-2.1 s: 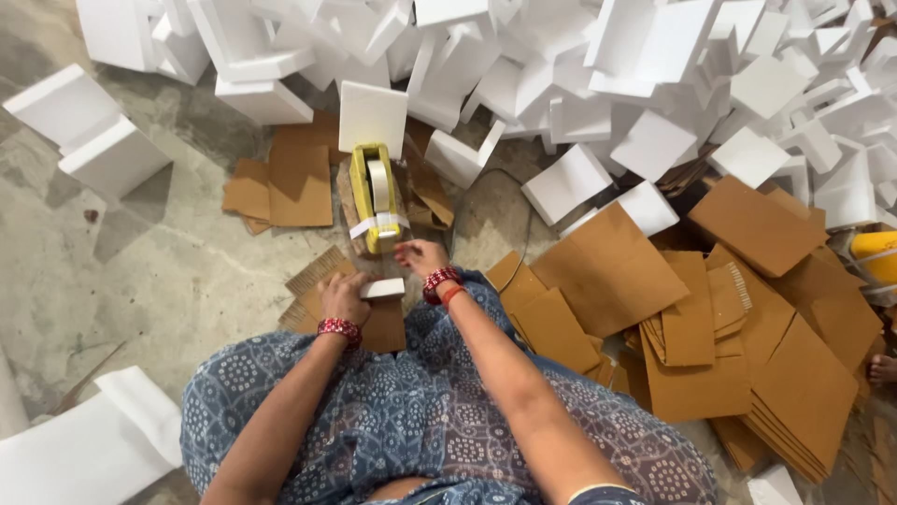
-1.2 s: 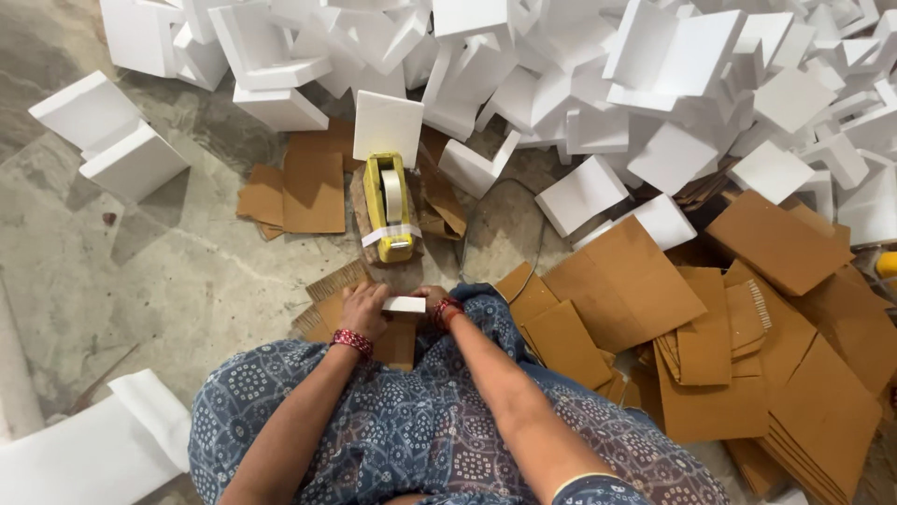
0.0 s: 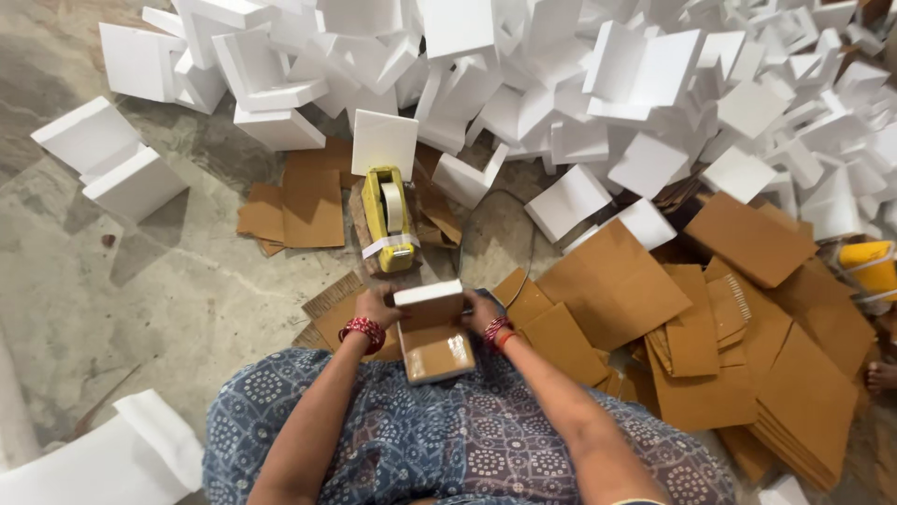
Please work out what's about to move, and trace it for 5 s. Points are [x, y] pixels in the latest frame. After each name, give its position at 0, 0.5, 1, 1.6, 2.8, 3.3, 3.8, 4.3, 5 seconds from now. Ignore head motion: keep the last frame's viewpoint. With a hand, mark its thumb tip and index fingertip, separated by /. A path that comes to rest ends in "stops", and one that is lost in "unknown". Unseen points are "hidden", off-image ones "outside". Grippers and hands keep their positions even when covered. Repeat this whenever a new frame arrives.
white foam corner lined with brown cardboard: [433, 331] [427, 336] [427, 324] [424, 323] [432, 343] [435, 338] [433, 342] [435, 348] [420, 313]
left hand: [409, 314]/[400, 293] [404, 320]/[402, 298] [407, 313]/[407, 295] [411, 322]/[404, 299] [411, 325]/[409, 307] [421, 329]/[410, 295] [422, 329]/[422, 307] [428, 331]/[419, 304] [394, 309]/[395, 283]
right hand: [457, 316]/[455, 292] [395, 243]/[402, 248] [421, 329]/[420, 332] [411, 325]/[407, 323] [399, 278]/[399, 280] [420, 309]/[428, 309] [422, 300]/[435, 301] [423, 341]/[420, 310] [402, 243]/[406, 245]

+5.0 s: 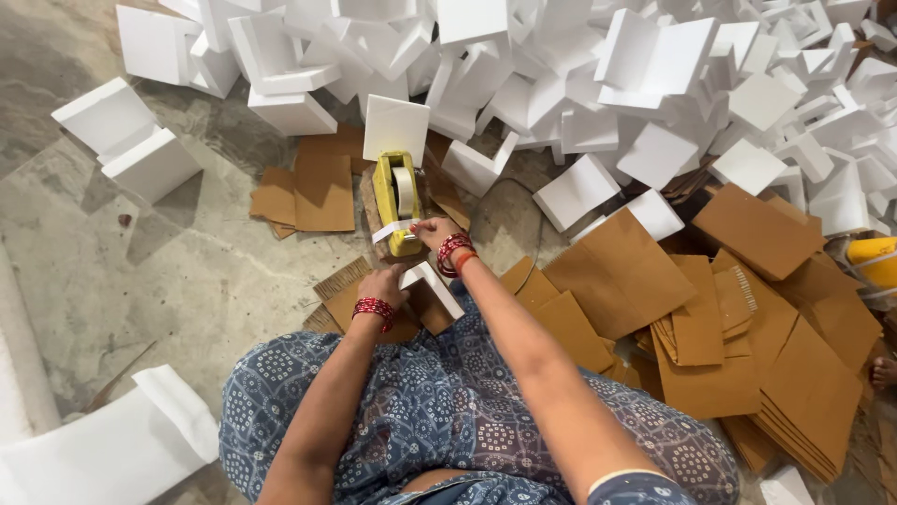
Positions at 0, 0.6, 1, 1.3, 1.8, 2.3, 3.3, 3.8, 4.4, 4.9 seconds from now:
white foam corner lined with brown cardboard: [430, 295] [436, 286] [436, 288] [440, 290] [442, 313] [448, 329] [451, 359] [456, 351] [413, 293] [419, 290]
left hand: [405, 291]/[406, 265] [412, 288]/[410, 265] [411, 289]/[410, 266] [412, 294]/[412, 271] [417, 313]/[412, 292] [420, 332]/[421, 306] [453, 386]/[465, 372] [456, 382]/[466, 371] [400, 313]/[378, 296] [388, 312]/[380, 302]
right hand: [413, 225]/[417, 228] [437, 305]/[433, 305] [432, 309]/[429, 305] [420, 304]/[426, 288] [417, 248]/[421, 252] [404, 273]/[409, 275] [451, 343]/[461, 308] [457, 356]/[456, 310] [494, 257]/[502, 231] [433, 336]/[409, 303]

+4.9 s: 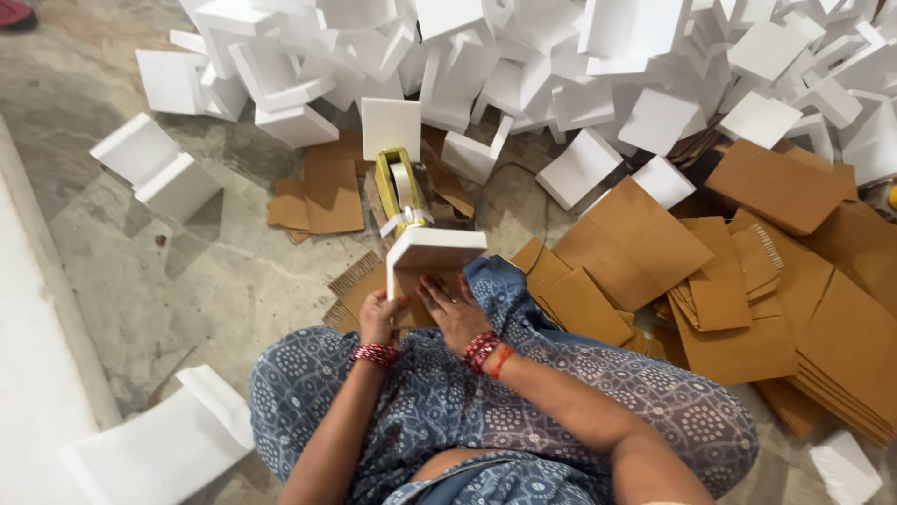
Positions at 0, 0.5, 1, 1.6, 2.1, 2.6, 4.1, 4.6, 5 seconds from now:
white foam corner piece: [475, 153] [475, 153] [475, 153] [476, 155] [500, 197] [520, 240] [395, 275] stops
brown cardboard piece with ribbed edge: [357, 288] [357, 288] [357, 288] [393, 306] [394, 281] [382, 282] [346, 282] [352, 263] [358, 245]
left hand: [401, 297]/[393, 288] [400, 300]/[393, 290] [375, 287]/[371, 282] [377, 315]/[357, 292] [369, 266]/[367, 254] [344, 273]/[333, 273] [336, 292]/[336, 292] [373, 277]/[369, 278] [400, 299]/[375, 289]
right hand: [444, 315]/[417, 285] [466, 290]/[462, 244] [628, 83]/[622, 34] [472, 184]/[467, 145] [508, 219]/[531, 198] [494, 257]/[500, 228] [381, 259]/[401, 256] [364, 258]/[385, 265] [384, 252]/[377, 269]

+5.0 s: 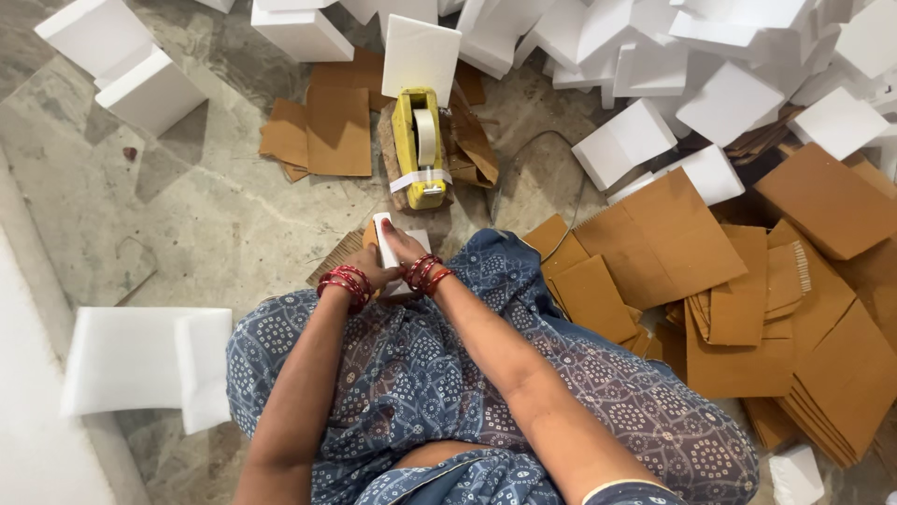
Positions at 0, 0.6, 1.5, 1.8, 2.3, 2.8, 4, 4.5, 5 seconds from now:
white foam corner piece: [398, 252] [391, 261] [338, 236] [378, 246] [406, 249] [416, 249] [432, 265] [445, 268] [448, 262]
brown cardboard piece with ribbed edge: [367, 238] [466, 251] stops
left hand: [400, 275]/[372, 259] [366, 262]/[362, 245] [305, 249]/[294, 213] [339, 254]/[341, 215] [364, 256]/[365, 213] [384, 260]/[366, 234] [407, 247]/[425, 226] [423, 245]/[436, 233] [422, 242]/[433, 228]
right hand: [387, 220]/[376, 235] [413, 256]/[413, 233] [385, 305]/[402, 267] [395, 329]/[405, 297] [415, 311]/[418, 273] [488, 327]/[477, 313] [447, 284]/[446, 277] [501, 272]/[506, 265] [541, 264]/[541, 268]

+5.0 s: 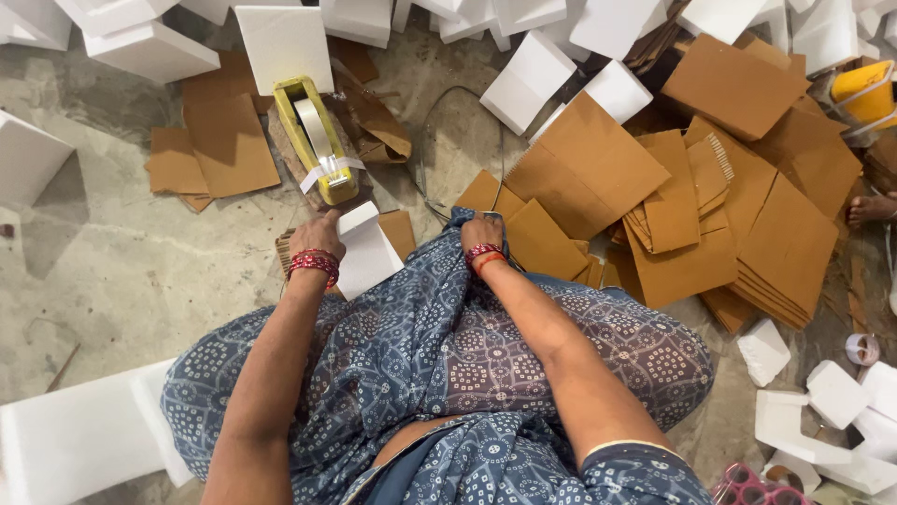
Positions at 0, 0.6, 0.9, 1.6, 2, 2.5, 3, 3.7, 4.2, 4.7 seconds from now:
white foam corner piece: [364, 250] [365, 248] [370, 248] [367, 247] [364, 245] [361, 250] [332, 271] [348, 234] stops
plain brown cardboard rectangle: [542, 241] [542, 241] [542, 241] [520, 231] [518, 234] [488, 179] [369, 247] [358, 269] stops
left hand: [330, 236]/[339, 219] [328, 236]/[338, 215] [332, 237]/[344, 210] [328, 237]/[343, 210] [326, 236]/[340, 209] [325, 237]/[331, 222] [338, 227]/[332, 219] [342, 209]/[340, 224] [330, 234]/[332, 231] [333, 233]/[335, 231]
right hand: [469, 225]/[472, 229] [449, 253]/[450, 253] [573, 216]/[577, 204] [530, 241]/[534, 243] [537, 229]/[548, 229] [515, 181]/[516, 169] [384, 249]/[382, 227] [362, 247]/[373, 228] [378, 227]/[379, 209] [368, 222]/[347, 217]

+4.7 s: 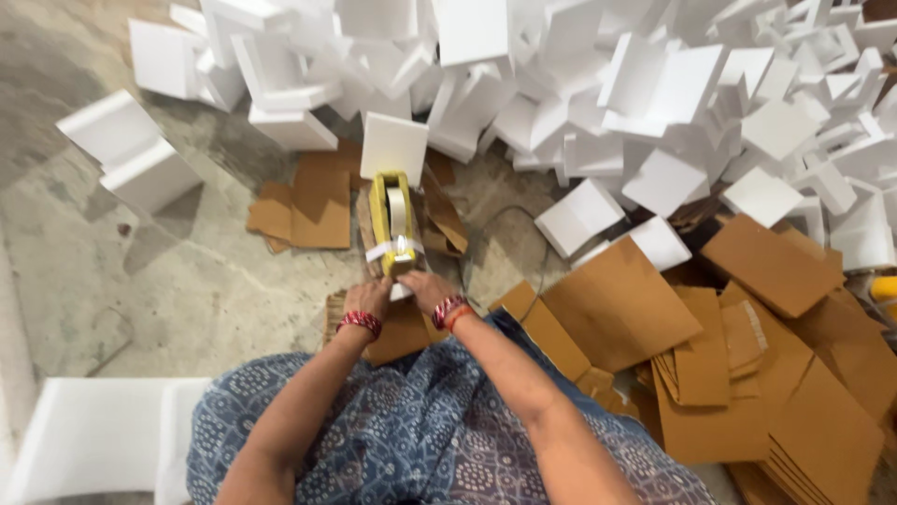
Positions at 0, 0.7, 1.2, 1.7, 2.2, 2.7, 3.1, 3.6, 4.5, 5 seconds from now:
white foam corner piece: [399, 292] [410, 308] [404, 303] [408, 295] [408, 290] [406, 287] [408, 289] [408, 305] [414, 317] [419, 310]
plain brown cardboard rectangle: [397, 331] [402, 348] [404, 346] [402, 342] [402, 335] [402, 329] [403, 331] [401, 340] [405, 351] [410, 349]
left hand: [382, 290]/[384, 289] [391, 312]/[401, 295] [401, 313]/[403, 296] [395, 309]/[400, 287] [395, 303]/[401, 286] [396, 299]/[401, 281] [399, 301]/[402, 279] [391, 317]/[400, 300] [392, 318]/[402, 308] [400, 314]/[405, 301]
right hand: [414, 289]/[398, 280] [399, 305]/[400, 293] [406, 289]/[405, 288] [407, 245]/[416, 255] [427, 287]/[429, 288] [423, 320]/[423, 319] [420, 307]/[428, 302] [425, 274]/[422, 274] [427, 326]/[432, 309] [416, 316]/[415, 290]

